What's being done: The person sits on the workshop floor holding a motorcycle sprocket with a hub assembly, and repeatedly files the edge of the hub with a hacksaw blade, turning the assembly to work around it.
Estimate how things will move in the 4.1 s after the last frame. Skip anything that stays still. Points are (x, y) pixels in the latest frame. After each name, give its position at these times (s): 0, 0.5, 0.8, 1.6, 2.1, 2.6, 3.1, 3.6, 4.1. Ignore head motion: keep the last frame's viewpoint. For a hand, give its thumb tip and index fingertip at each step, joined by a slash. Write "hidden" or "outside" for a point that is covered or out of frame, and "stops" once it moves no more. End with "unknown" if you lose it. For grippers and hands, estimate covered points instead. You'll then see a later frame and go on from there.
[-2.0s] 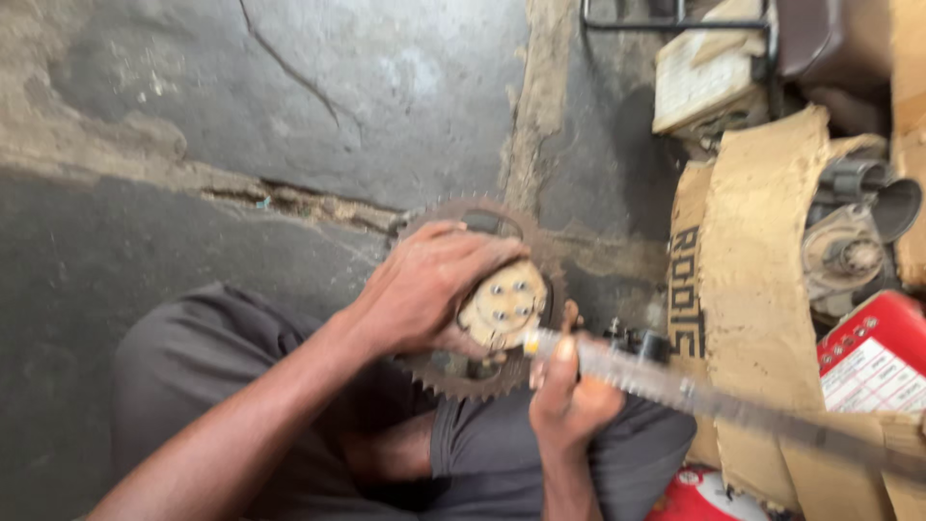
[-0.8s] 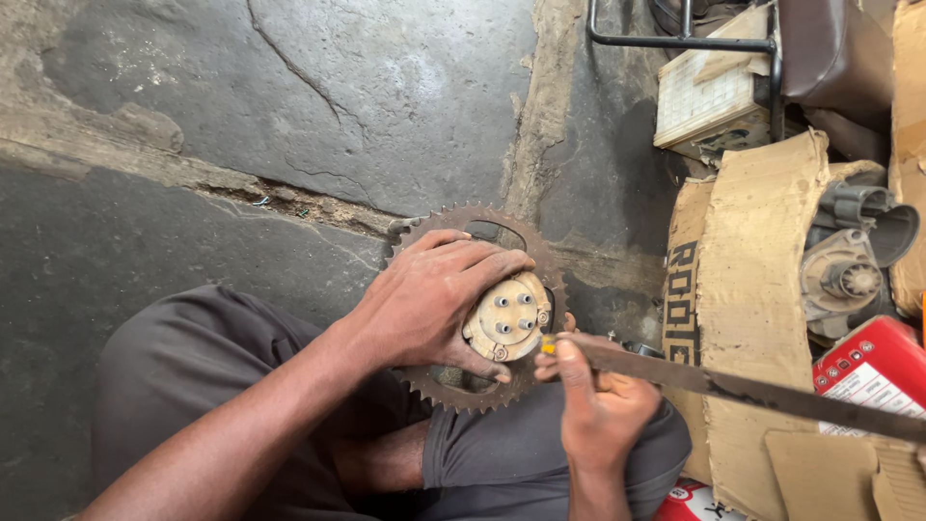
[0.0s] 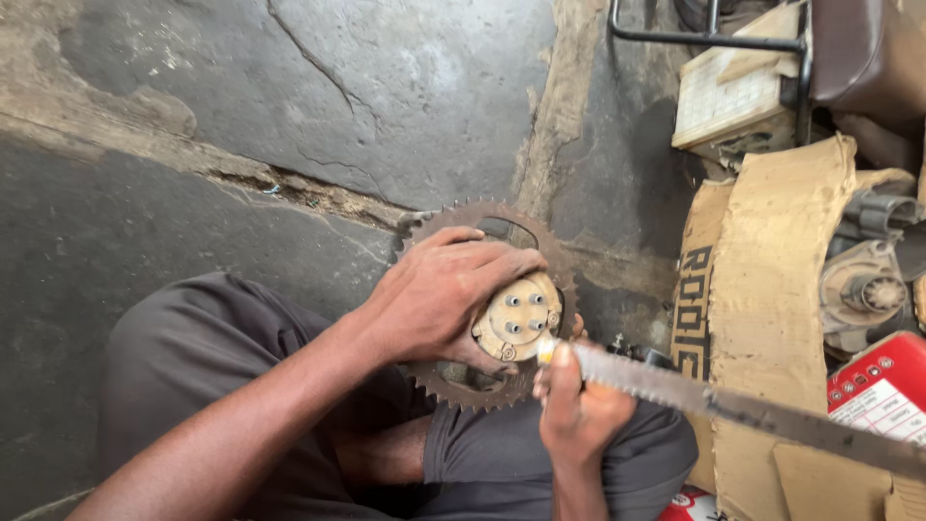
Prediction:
hacksaw blade with yellow mark: (735, 407) (746, 415) (744, 426) (732, 439) (731, 431) (743, 402) (720, 437) (756, 420) (751, 391)

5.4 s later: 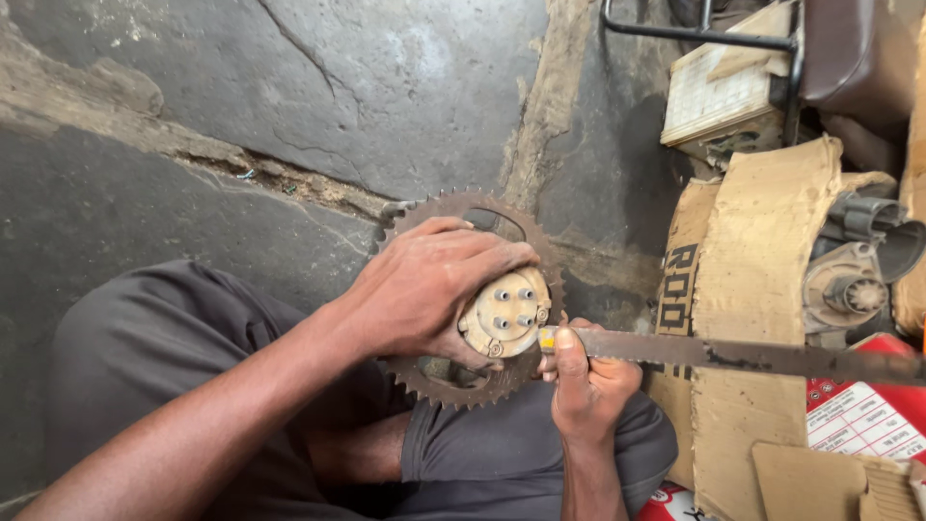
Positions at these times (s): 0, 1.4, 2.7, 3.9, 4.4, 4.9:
hacksaw blade with yellow mark: (738, 356) (738, 372) (719, 398) (727, 402) (724, 394) (722, 405)
right hand: (563, 342)/(550, 349) (574, 342)/(564, 333) (566, 355)/(550, 347) (561, 346)/(547, 344) (565, 350)/(549, 348) (570, 356)/(552, 351)

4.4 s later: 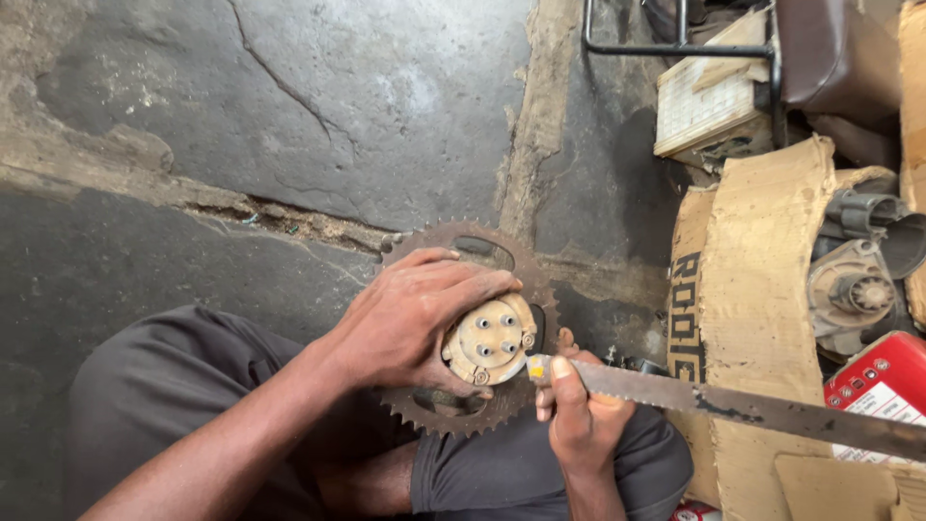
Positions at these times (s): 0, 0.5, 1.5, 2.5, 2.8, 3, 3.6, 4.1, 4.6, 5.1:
hacksaw blade with yellow mark: (729, 405) (727, 417) (706, 441) (715, 431) (700, 448) (710, 415) (712, 427) (700, 442) (702, 439) (671, 455)
right hand: (565, 369)/(549, 368) (569, 374)/(552, 371) (534, 374)/(532, 397) (548, 373)/(547, 365) (543, 381)/(533, 384) (545, 374)/(572, 356) (560, 366)/(545, 379) (556, 371)/(543, 375) (546, 376)/(530, 384) (555, 381)/(542, 377)

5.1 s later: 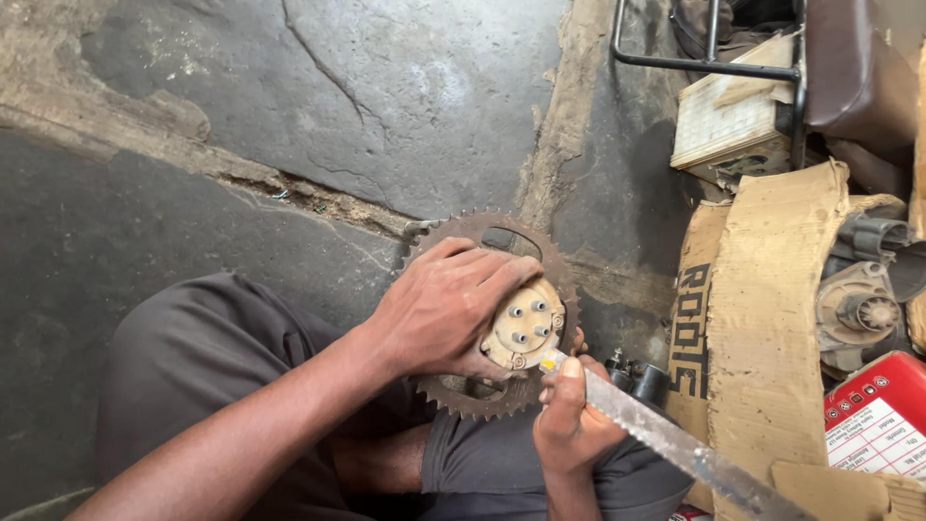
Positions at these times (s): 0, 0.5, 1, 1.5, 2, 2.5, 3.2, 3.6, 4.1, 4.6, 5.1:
hacksaw blade with yellow mark: (683, 450) (681, 451) (692, 451) (733, 421) (712, 401) (717, 414) (658, 396) (670, 399) (716, 436) (715, 442) (722, 440)
left hand: (504, 382)/(533, 264) (508, 383)/(534, 264) (504, 381)/(535, 263) (502, 374)/(535, 265) (509, 373)/(536, 264) (492, 378)/(545, 257) (518, 398)/(543, 245) (494, 388)/(543, 254) (509, 387)/(543, 257) (509, 396)/(550, 255) (512, 389)/(541, 263)
right hand: (574, 373)/(560, 369) (572, 372)/(558, 374) (574, 366)/(564, 361) (637, 352)/(616, 350) (635, 358)/(616, 362) (597, 356)/(577, 354) (593, 344)/(591, 351) (594, 346)/(593, 352) (587, 350)/(570, 343) (590, 358)/(571, 354) (581, 372)/(560, 363)

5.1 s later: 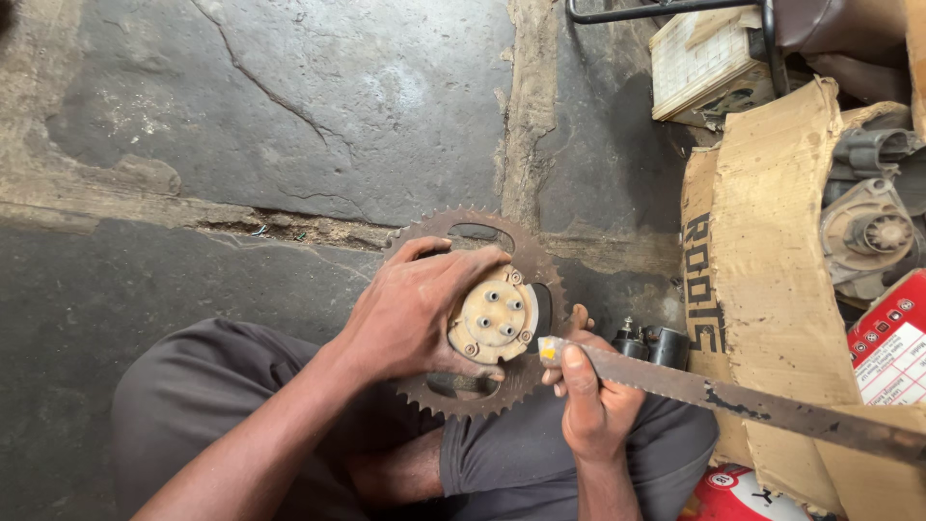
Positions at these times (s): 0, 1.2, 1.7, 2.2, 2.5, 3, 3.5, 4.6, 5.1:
hacksaw blade with yellow mark: (728, 398) (688, 431) (687, 426) (690, 426) (693, 434) (686, 437) (691, 433) (705, 432) (690, 423)
right hand: (573, 353)/(553, 347) (556, 361)/(537, 360) (558, 357)/(537, 363) (547, 354)/(530, 350) (553, 357)/(536, 369) (550, 361)/(533, 362) (548, 357)/(531, 355) (558, 359)/(576, 309) (557, 356)/(576, 306)

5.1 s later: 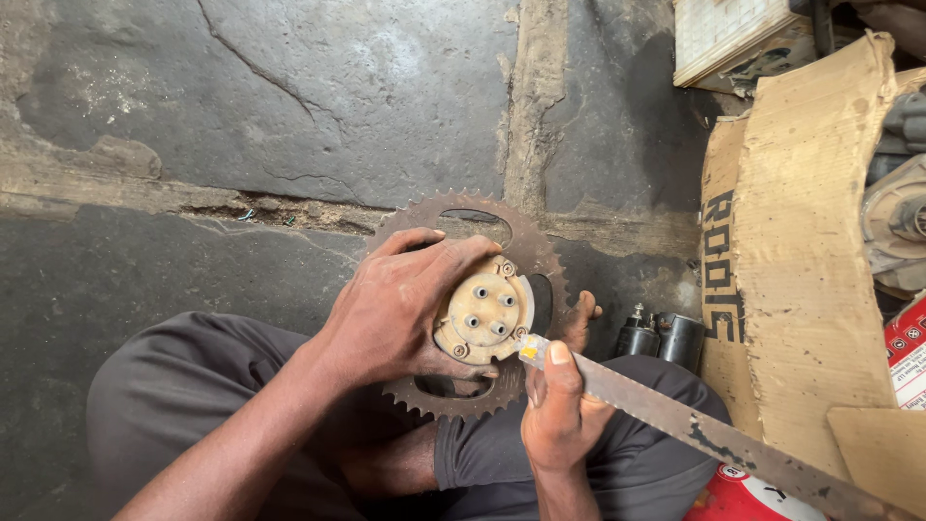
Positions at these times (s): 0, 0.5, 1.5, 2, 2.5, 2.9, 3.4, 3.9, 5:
hacksaw blade with yellow mark: (700, 431) (700, 440) (707, 450) (704, 430) (655, 441) (708, 434) (706, 436) (682, 445) (671, 439)
right hand: (556, 354)/(578, 298) (557, 359)/(561, 325) (556, 360)/(586, 303) (558, 357)/(576, 301) (557, 355)/(574, 308) (559, 358)/(578, 300) (558, 358)/(578, 304) (552, 356)/(568, 304) (543, 353)/(535, 330)

